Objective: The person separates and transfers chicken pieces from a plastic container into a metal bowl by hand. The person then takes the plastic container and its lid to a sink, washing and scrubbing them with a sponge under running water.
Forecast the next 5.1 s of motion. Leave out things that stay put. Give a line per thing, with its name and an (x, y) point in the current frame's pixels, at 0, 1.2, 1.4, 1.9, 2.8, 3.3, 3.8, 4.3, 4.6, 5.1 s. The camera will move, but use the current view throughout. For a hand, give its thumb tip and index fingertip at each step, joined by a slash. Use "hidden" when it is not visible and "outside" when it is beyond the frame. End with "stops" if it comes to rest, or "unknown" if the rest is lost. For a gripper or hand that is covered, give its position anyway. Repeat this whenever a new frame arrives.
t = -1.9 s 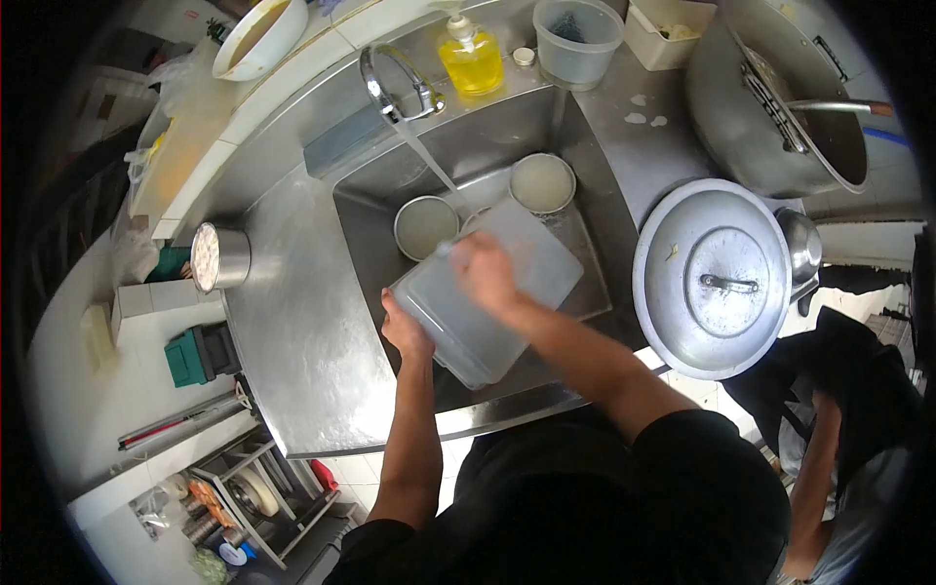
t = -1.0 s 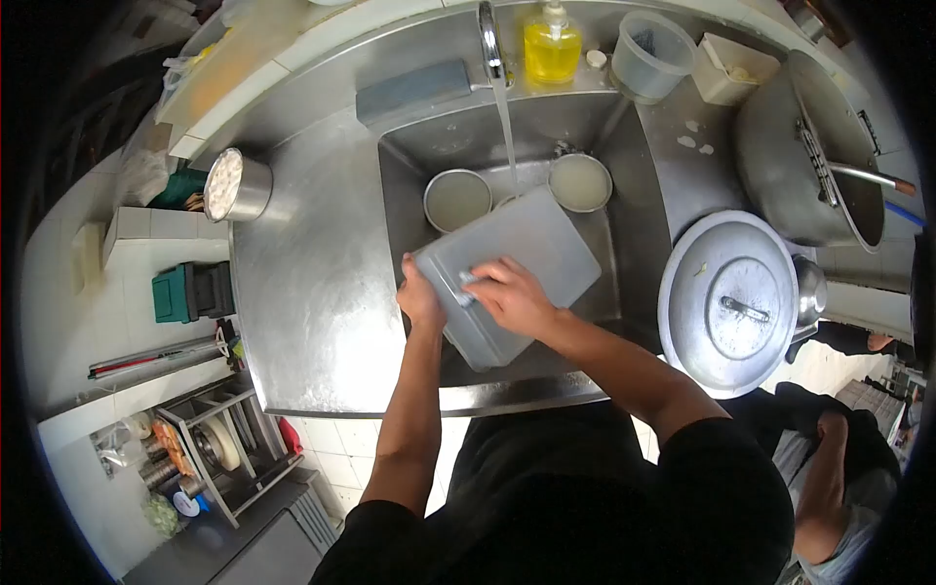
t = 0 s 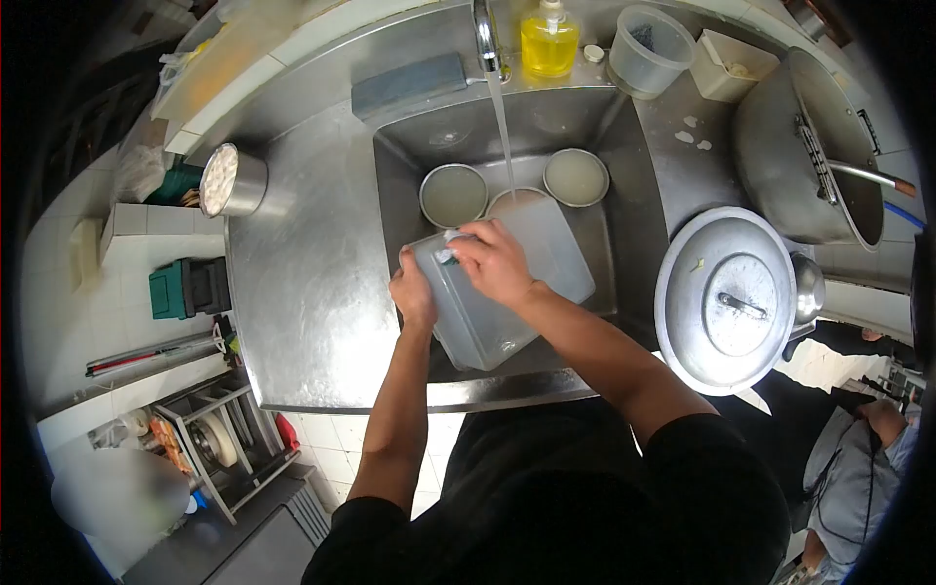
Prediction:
translucent rectangular plastic container: (500, 282) (497, 274) (496, 273) (496, 270) (537, 243) (536, 188) (524, 225) (509, 215) (491, 232) (484, 243)
blue-green sponge: (448, 247) (479, 268) (561, 230) (527, 257) (597, 137) (644, 28) (655, 46) stops
dark scouring pad: (641, 35) (641, 35) (641, 35) (641, 35) (641, 35) (623, 58) (597, 93) (559, 146) (458, 177) (436, 233)
left hand: (404, 247)/(425, 264) (388, 260)/(417, 270) (389, 269)/(419, 274) (392, 275)/(418, 278) (475, 159)/(547, 192) (517, 163)/(525, 158) (470, 199)/(468, 220) (413, 201)/(439, 217) (409, 216)/(430, 235) (400, 240)/(426, 259)
right hand: (463, 253)/(455, 245) (499, 267)/(501, 260) (555, 237)/(559, 233) (545, 259)/(549, 251) (581, 137)/(585, 136) (652, 10)/(657, 11) (649, 33)/(651, 35) (577, 171)/(562, 132) (465, 230)/(461, 188) (468, 237)/(452, 210)

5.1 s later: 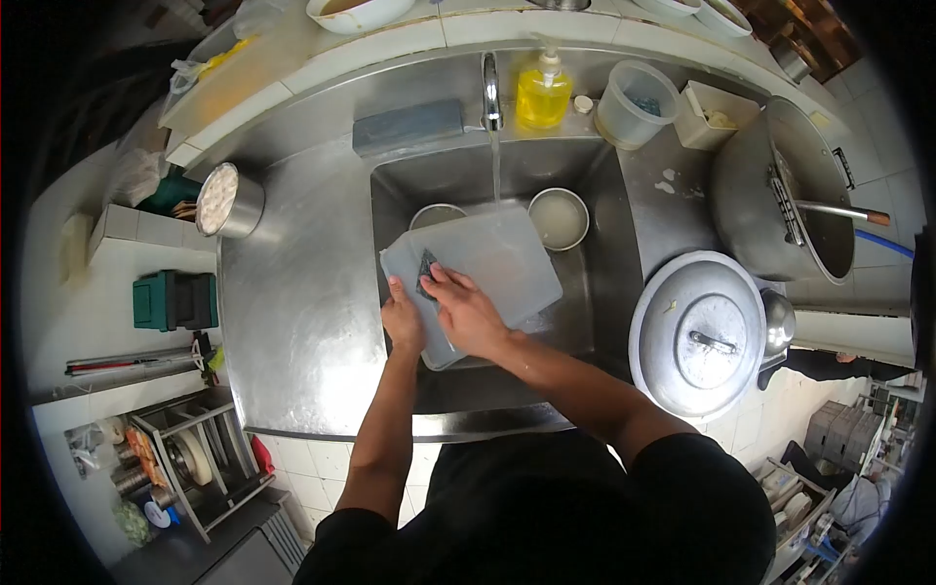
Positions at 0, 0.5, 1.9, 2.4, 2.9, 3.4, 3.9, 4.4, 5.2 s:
translucent rectangular plastic container: (471, 284) (467, 286) (473, 292) (473, 291) (473, 293) (475, 290) (479, 286) (492, 270) (471, 290)
dark scouring pad: (429, 273) (466, 247) (454, 265) (464, 251) (489, 233) (438, 227) (456, 204) (476, 245) (526, 250)
left hand: (393, 278)/(415, 296) (389, 278)/(408, 298) (396, 278)/(416, 298) (400, 277)/(416, 298) (395, 278)/(415, 288) (399, 277)/(417, 293) (419, 252)/(435, 283) (449, 227)/(464, 251) (400, 270)/(416, 284)
right hand: (458, 279)/(445, 253) (467, 275)/(456, 255) (471, 291)/(455, 270) (470, 283)/(459, 263) (480, 243)/(477, 229) (449, 237)/(442, 227) (463, 260)/(452, 237) (476, 278)/(469, 242) (514, 259)/(521, 245)

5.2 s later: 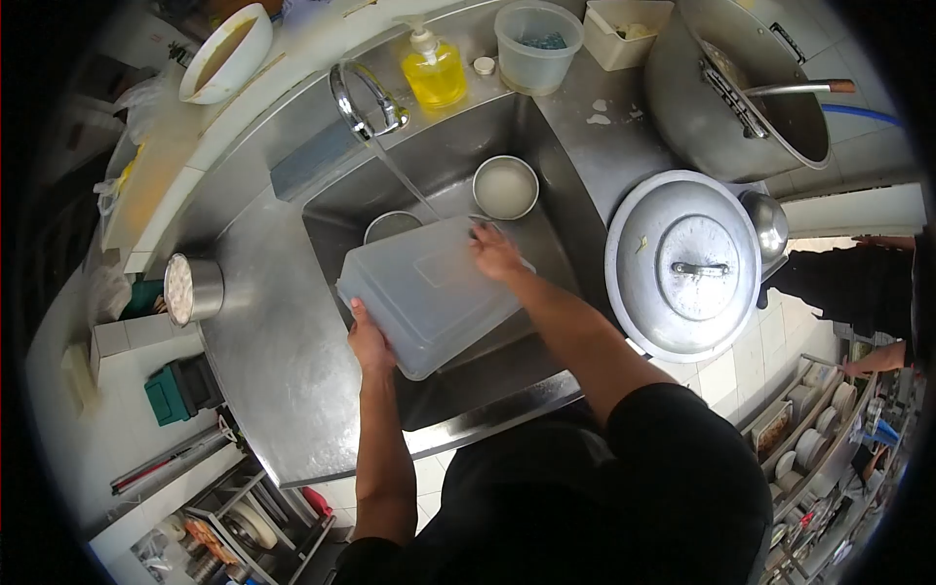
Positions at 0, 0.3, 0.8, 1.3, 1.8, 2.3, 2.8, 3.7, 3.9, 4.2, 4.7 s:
translucent rectangular plastic container: (430, 292) (434, 280) (464, 223) (450, 211) (355, 273) (314, 321) (378, 299) (313, 437) (312, 419) (306, 397) (298, 404)
dark scouring pad: (475, 233) (426, 279) outside hidden hidden hidden hidden hidden hidden hidden hidden
left hand: (353, 298)/(377, 305) (354, 280)/(375, 290) (426, 158)/(430, 154) (360, 224)/(347, 229) (310, 352)/(268, 310) (279, 406)/(251, 365) (317, 405)/(289, 351) (375, 498)/(359, 492) (380, 471)/(357, 466) (397, 450)/(357, 442) (317, 427)/(285, 435)
right hand: (466, 246)/(470, 229) (437, 317)/(429, 281) (499, 10)/outside (554, 191)/(548, 154) (425, 166)/(418, 162) (391, 156)/(400, 143) (469, 226)/(464, 225) (400, 114)/(389, 131) (433, 151)/(427, 141) (516, 14)/(522, 6) (526, 29)/(533, 24)

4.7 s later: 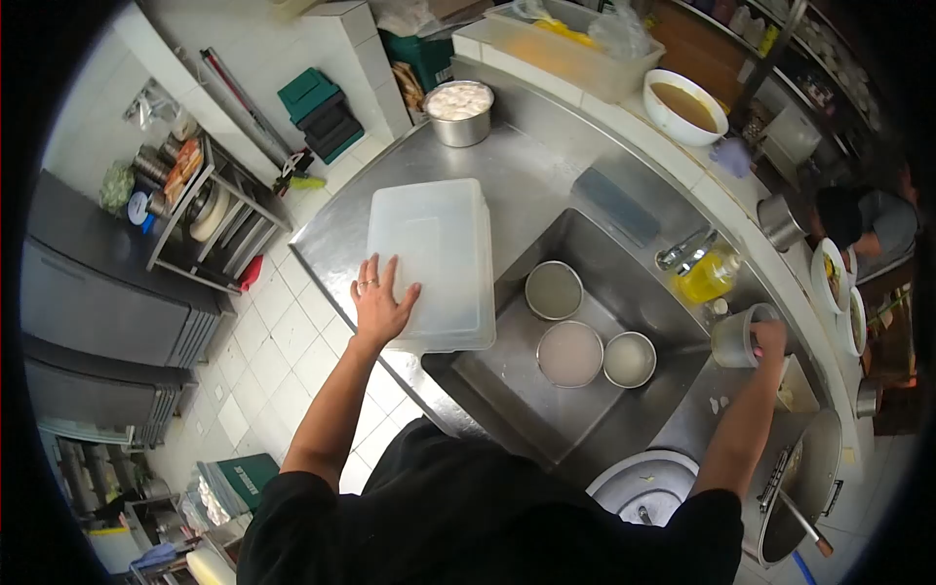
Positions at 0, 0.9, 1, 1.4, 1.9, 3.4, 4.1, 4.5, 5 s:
translucent rectangular plastic container: (430, 265) (406, 253) stops
dark scouring pad: hidden (459, 184) (462, 205) (465, 175) (433, 213) (422, 212) (405, 220) (402, 228) (399, 261)
left hand: (413, 288)/(392, 257) (417, 263)/(398, 230) (416, 262)/(397, 228) (414, 260)/(399, 229) (400, 257)/(389, 233) (394, 254)/(389, 232) (386, 255)/(384, 232) (382, 257)/(382, 233) (378, 258)/(380, 234)
right hand: (758, 326)/(763, 327) (462, 196)/(469, 188) (462, 219)/(468, 210) (465, 182)/(472, 177) (435, 224)/(443, 217) (427, 225)/(433, 218) (408, 230)/(416, 223) (406, 240)/(411, 232) (400, 261)/(406, 253)

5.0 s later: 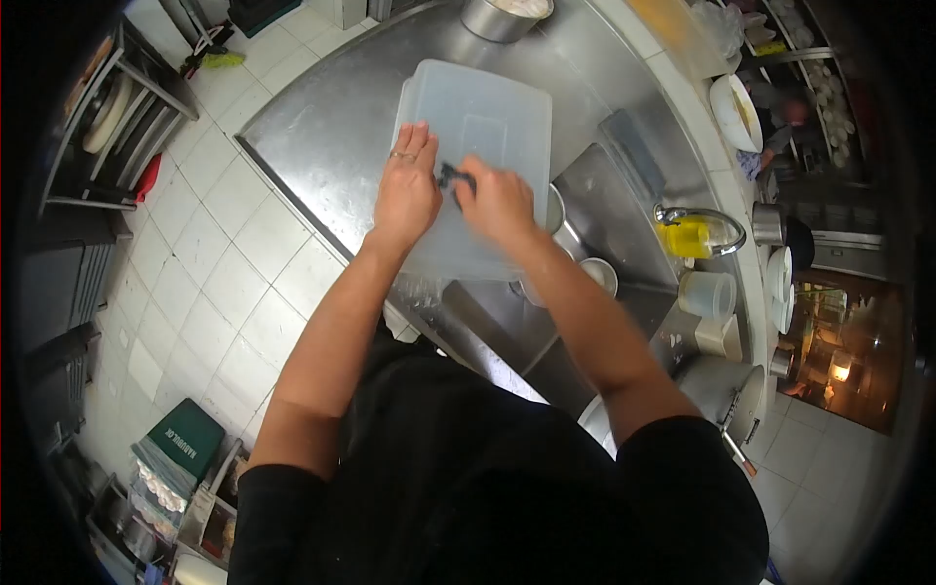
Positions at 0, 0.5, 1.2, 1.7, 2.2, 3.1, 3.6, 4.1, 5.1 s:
translucent rectangular plastic container: (472, 170) (475, 174) (473, 176) (476, 172) (469, 164) (466, 167) (485, 177) (483, 184) (485, 189)
dark scouring pad: (453, 177) (454, 180) (447, 199) (496, 150) (442, 172) (427, 67) (564, 138) (461, 124) (431, 245)
left hand: (421, 167)/(429, 135) (423, 162)/(433, 136) (425, 158)/(434, 139) (430, 157)/(434, 133) (423, 158)/(406, 136) (411, 155)/(404, 130) (424, 156)/(414, 141) stops
right hand: (457, 177)/(465, 168) (466, 191)/(472, 181) (456, 210)/(461, 200) (494, 168)/(504, 161) (451, 170)/(462, 160) (425, 80)/(435, 73) (562, 146)/(572, 142) (463, 142)/(476, 141) (450, 255)/(458, 246)

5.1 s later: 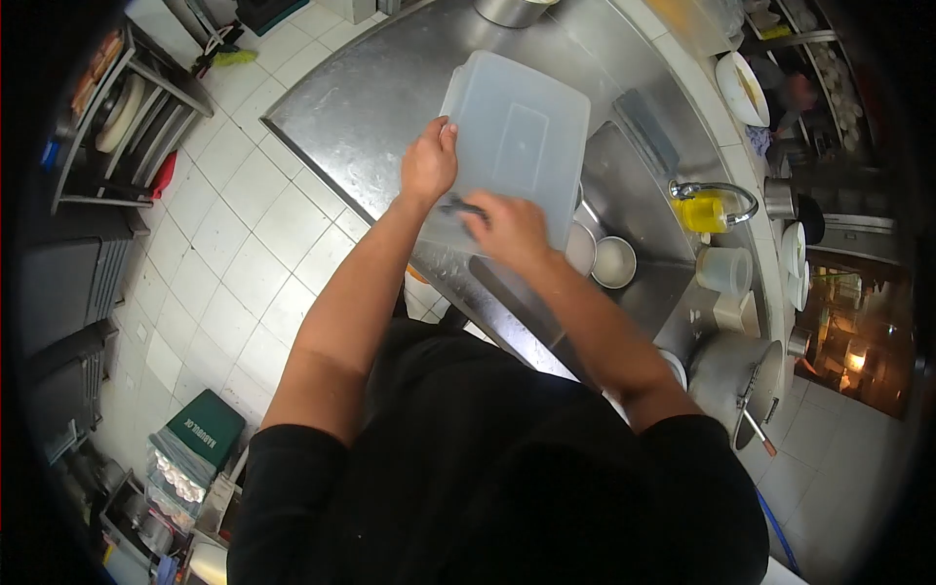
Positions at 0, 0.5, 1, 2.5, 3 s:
translucent rectangular plastic container: (509, 158) (512, 160) (592, 213) (623, 242) (656, 254)
dark scouring pad: (461, 208) (589, 196) (634, 281) (753, 289) (753, 289)
left hand: (451, 125)/(445, 120) (454, 124)/(437, 121) (576, 169)/(557, 182) (645, 200)/(617, 203) (681, 258)/(659, 232)
right hand: (478, 217)/(485, 210) (575, 204)/(587, 199) (652, 259)/(633, 256) (709, 236)/(695, 228) (670, 270)/(672, 267)

